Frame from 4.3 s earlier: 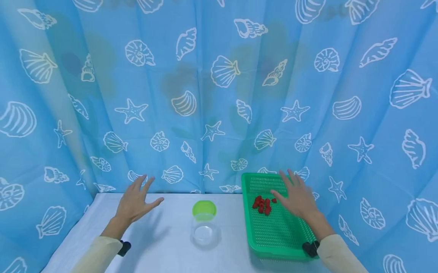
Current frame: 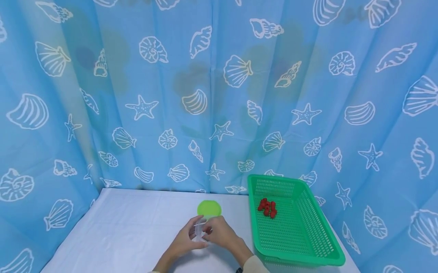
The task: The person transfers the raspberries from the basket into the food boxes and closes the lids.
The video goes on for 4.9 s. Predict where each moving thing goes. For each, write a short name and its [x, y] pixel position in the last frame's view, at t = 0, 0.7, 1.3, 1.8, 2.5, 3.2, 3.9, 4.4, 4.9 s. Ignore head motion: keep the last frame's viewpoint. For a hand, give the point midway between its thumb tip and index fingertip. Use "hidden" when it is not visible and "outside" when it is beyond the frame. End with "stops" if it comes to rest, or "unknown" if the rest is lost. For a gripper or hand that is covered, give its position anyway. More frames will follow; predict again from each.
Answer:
red raspberry: hidden [273, 204] [273, 204] [273, 204] [262, 185] [242, 180] [213, 204] [204, 222] [203, 227]
right hand: [207, 231] [260, 181] [275, 198] [273, 198] [263, 181] [245, 179] [217, 201] [209, 217] [207, 223]

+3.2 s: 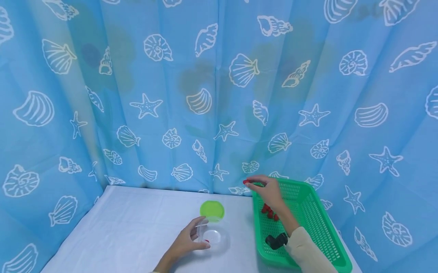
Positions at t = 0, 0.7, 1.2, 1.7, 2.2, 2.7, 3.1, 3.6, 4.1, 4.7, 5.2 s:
red raspberry: [246, 182] [216, 206] [206, 223] [206, 228] [206, 230] [206, 237] stops
red raspberry: hidden hidden hidden hidden hidden hidden hidden [278, 210] [276, 210] [277, 205] [266, 183]
right hand: [249, 180] [220, 203] [211, 218] [210, 224] [209, 227] [215, 211] [258, 178] [279, 201] [278, 205] [279, 201] [268, 182]

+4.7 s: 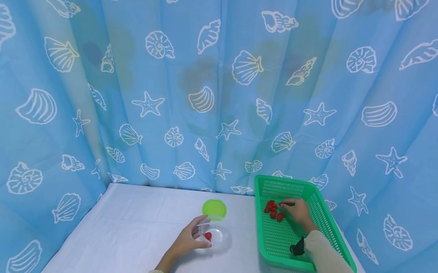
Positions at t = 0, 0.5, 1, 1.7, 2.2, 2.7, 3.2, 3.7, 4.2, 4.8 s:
red raspberry: [280, 205] [269, 183] [241, 185] [210, 216] [209, 225] [210, 226] [213, 230] stops
right hand: [282, 201] [271, 182] [245, 184] [215, 211] [213, 221] [212, 222] [228, 197] [274, 186] [285, 207] [283, 211]

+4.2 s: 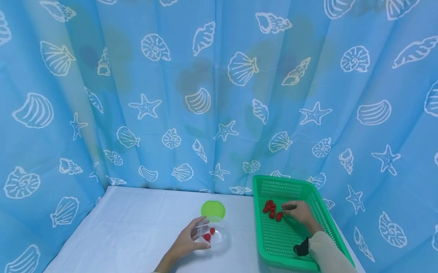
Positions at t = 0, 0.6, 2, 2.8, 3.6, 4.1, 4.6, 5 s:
red raspberry: [280, 215] [280, 213] [278, 194] [274, 183] [234, 190] [214, 215] [209, 225] [209, 224]
right hand: [284, 206] [281, 210] [281, 190] [276, 180] [238, 188] [218, 211] [213, 220] [212, 220]

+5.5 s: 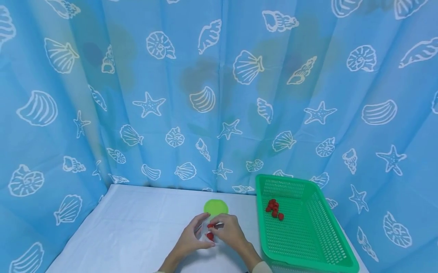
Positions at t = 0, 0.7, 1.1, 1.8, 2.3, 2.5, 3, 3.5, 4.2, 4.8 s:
red raspberry: [281, 216] [281, 216] [281, 216] [281, 216] [281, 216] [281, 215] [281, 214] [275, 200] [246, 190] [222, 209]
right hand: [213, 222] [213, 222] [224, 199] [277, 198] [282, 211] [282, 212] [281, 212] [275, 198] [248, 188] [224, 205]

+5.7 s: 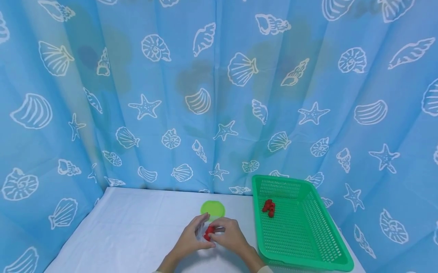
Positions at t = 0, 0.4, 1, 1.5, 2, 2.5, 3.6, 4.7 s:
red raspberry: [211, 229] [211, 230] [216, 241] stops
red raspberry: [272, 208] [272, 208] [272, 208] [272, 208] [272, 208] [273, 208] [268, 201] [233, 200]
right hand: [213, 226] [212, 227] [215, 220] [252, 183] [273, 196] [274, 205] [270, 194] [235, 198]

